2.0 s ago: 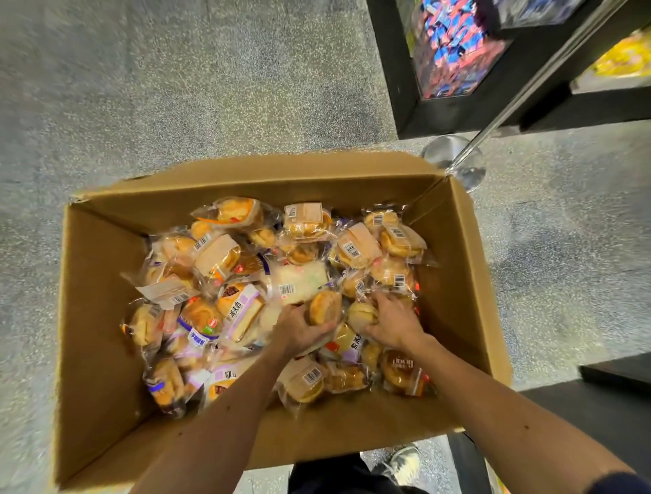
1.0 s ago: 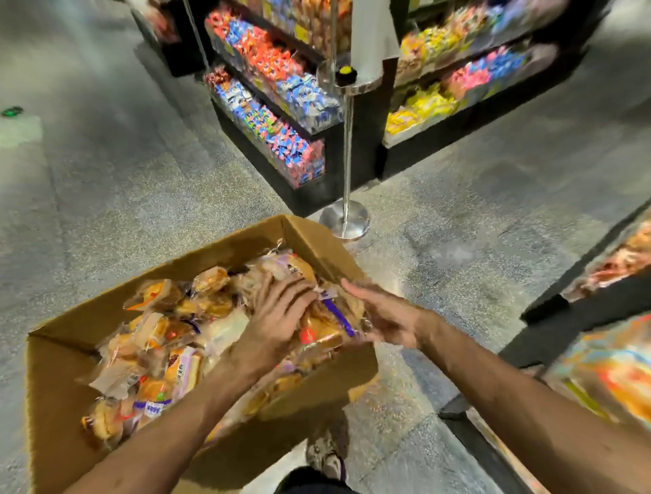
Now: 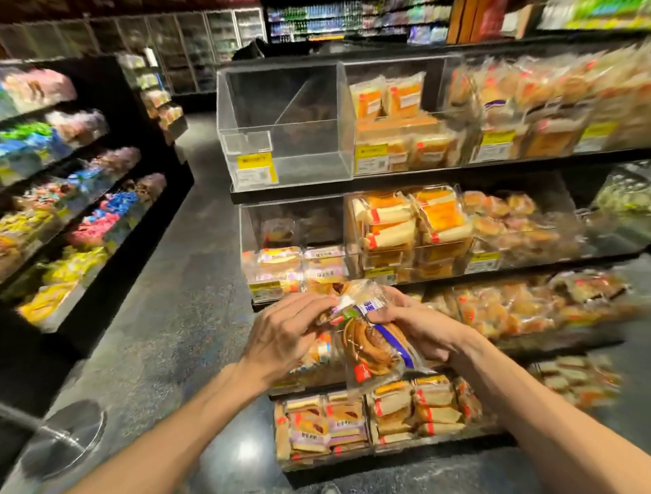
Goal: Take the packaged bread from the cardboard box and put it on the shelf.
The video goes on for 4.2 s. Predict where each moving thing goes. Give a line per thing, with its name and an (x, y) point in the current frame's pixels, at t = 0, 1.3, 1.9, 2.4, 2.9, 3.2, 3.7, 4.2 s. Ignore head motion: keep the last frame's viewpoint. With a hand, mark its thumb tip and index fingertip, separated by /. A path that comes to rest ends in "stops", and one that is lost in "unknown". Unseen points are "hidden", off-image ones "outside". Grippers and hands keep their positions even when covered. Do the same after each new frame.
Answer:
purple-label packaged sandwich cake: (321, 295) (322, 244) (320, 250) (320, 250) (320, 250) hidden hidden hidden
blue-striped packaged swirl bread: (374, 344) (365, 238) (360, 233) (465, 242) (561, 259) (575, 229) (614, 184) (574, 224)
orange-striped packaged round bun: hidden (367, 207) (368, 200) (489, 208) (631, 235) (639, 226) outside outside
left hand: (325, 319)/(339, 297) (338, 251)/(338, 249) (364, 222)/(357, 211) (478, 233)/(464, 215) (588, 256)/(556, 245) (605, 212)/(569, 223) (630, 179)/(611, 165) (604, 223)/(580, 217)
right hand: (361, 313)/(363, 293) (361, 213)/(370, 210) (358, 212)/(370, 196) (495, 212)/(493, 202) (642, 254)/(638, 228) (649, 242)/(642, 223) outside outside

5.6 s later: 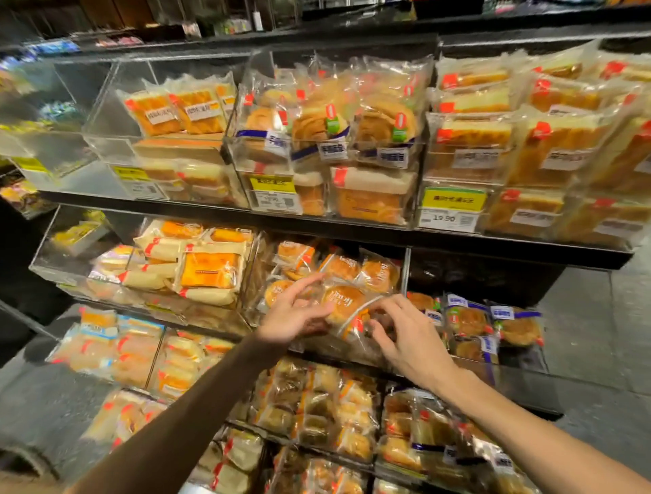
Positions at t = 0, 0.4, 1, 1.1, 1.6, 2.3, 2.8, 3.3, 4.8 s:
orange-striped packaged round bun: (346, 307) (324, 291) (318, 302) (316, 299) hidden hidden hidden hidden hidden
left hand: (333, 309)/(328, 277) (325, 293)/(321, 271) (319, 309)/(313, 285) (310, 297)/(307, 279) outside outside outside outside outside
right hand: (369, 321)/(369, 310) (332, 305)/(340, 285) (325, 310)/(332, 294) (321, 304)/(331, 287) (35, 346)/(54, 325) outside outside outside outside

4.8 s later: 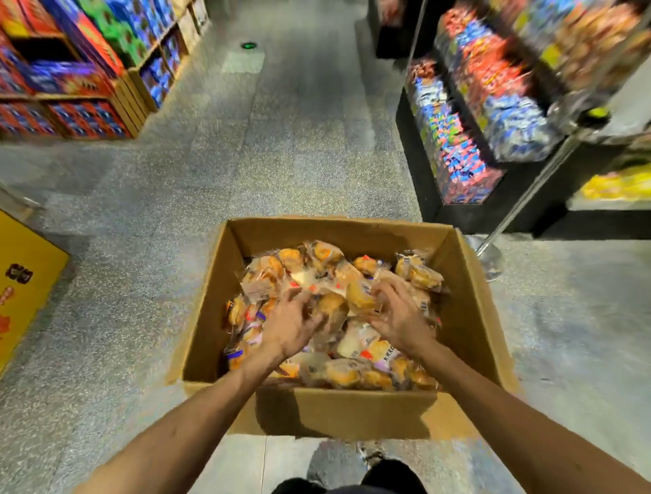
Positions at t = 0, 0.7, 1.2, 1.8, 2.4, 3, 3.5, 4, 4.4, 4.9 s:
orange-striped packaged round bun: (363, 296) outside hidden hidden hidden hidden hidden hidden hidden hidden
orange-striped packaged round bun: (330, 310) (558, 456) hidden hidden hidden hidden hidden hidden hidden hidden
left hand: (324, 312)/(314, 304) (605, 473)/(550, 417) unknown
right hand: (368, 322)/(370, 294) outside unknown

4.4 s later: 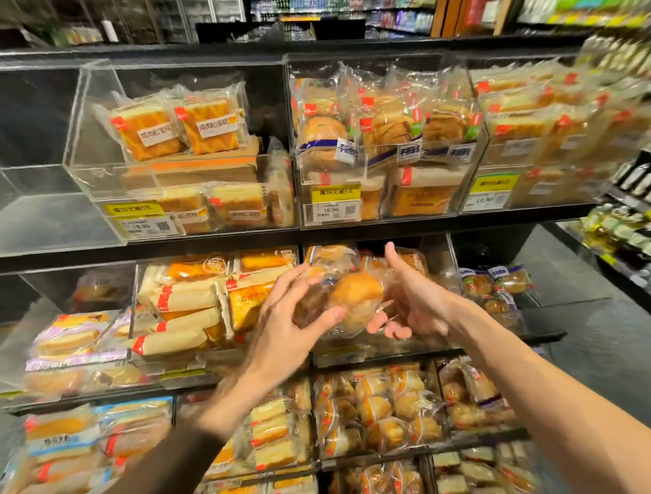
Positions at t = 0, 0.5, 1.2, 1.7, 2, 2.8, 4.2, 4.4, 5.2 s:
orange-striped packaged round bun: (317, 290) (387, 282) (511, 274) (540, 263) (541, 261) (548, 286) (340, 294) (342, 294) hidden
blue-striped packaged swirl bread: (356, 297) (420, 329) (559, 274) (528, 285) (519, 286) hidden (524, 276) (524, 276) hidden
left hand: (345, 308)/(329, 283) (407, 359)/(395, 281) (514, 291)/(509, 261) (551, 272)/(531, 251) (555, 265)/(528, 247) (550, 276)/(524, 269) (336, 307)/(330, 279) (336, 307)/(329, 274) unknown
right hand: (382, 249)/(360, 313) (444, 326)/(425, 304) (578, 268)/(573, 229) (551, 295)/(536, 289) (538, 292)/(525, 281) (562, 254)/(535, 270) (355, 301)/(356, 287) (358, 290)/(363, 272) outside

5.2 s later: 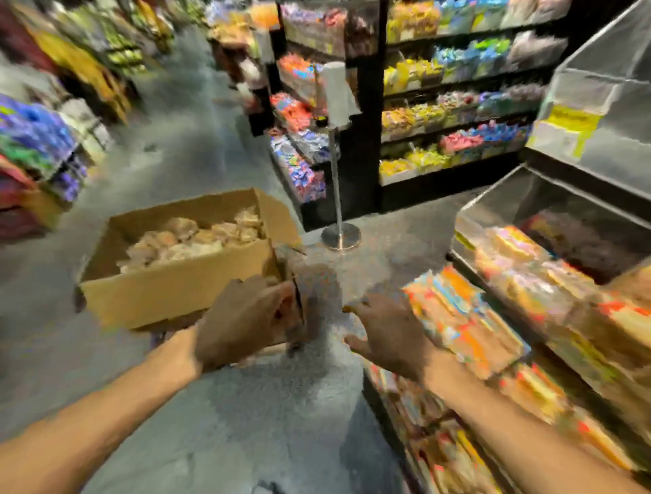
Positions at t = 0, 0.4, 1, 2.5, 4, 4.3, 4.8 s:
orange-striped packaged round bun: hidden hidden hidden (153, 244) (225, 165) (322, 210) (479, 369)
blue-striped packaged swirl bread: hidden hidden hidden (122, 286) (195, 147) (281, 163) (418, 267)
blue-striped packaged swirl bread: hidden hidden hidden (145, 273) (191, 177) (264, 206) (373, 311)
left hand: (297, 316)/(286, 307) (155, 283)/(151, 277) (147, 259)/(142, 260) (154, 270)/(133, 281) (179, 191)/(189, 158) (250, 221)/(269, 179) (354, 306)/(403, 280)
right hand: (347, 336)/(350, 309) (173, 282)/(178, 270) (165, 246)/(167, 242) (155, 242)/(155, 240) (209, 171)/(212, 154) (293, 222)/(306, 197) (482, 384)/(521, 354)

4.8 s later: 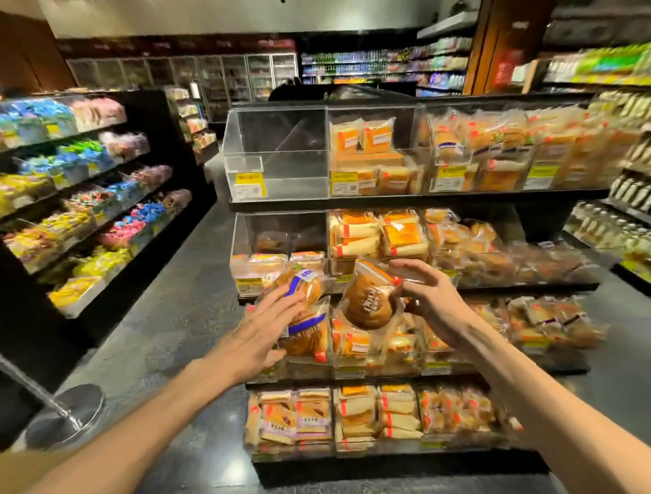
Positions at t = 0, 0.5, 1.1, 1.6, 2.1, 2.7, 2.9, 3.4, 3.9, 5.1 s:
orange-striped packaged round bun: (370, 297) (429, 277) (509, 238) (490, 233) (485, 234) stops
blue-striped packaged swirl bread: (303, 284) (395, 256) (482, 232) (496, 222) (494, 217) (529, 230) (552, 229) (594, 228) (573, 230) (538, 240)
blue-striped packaged swirl bread: (305, 335) (391, 287) (485, 253) (500, 244) (496, 241) (534, 255) (555, 249) (573, 227) (526, 241) (507, 239)
left hand: (286, 352)/(305, 298) (385, 295)/(397, 260) (484, 263)/(484, 231) (498, 254)/(495, 224) (488, 248)/(495, 219) (516, 261)/(533, 236) (546, 258)/(555, 231) (574, 237)/(564, 213) (515, 240)/(518, 226) (538, 241)/(528, 231)
right hand: (392, 287)/(387, 264) (443, 260)/(450, 257) (514, 224)/(501, 241) (504, 239)/(502, 219) (506, 244)/(494, 230) (533, 228)/(526, 233) (567, 230)/(558, 230) (595, 235)/(603, 225) (576, 236)/(582, 223) (542, 239)/(546, 243)

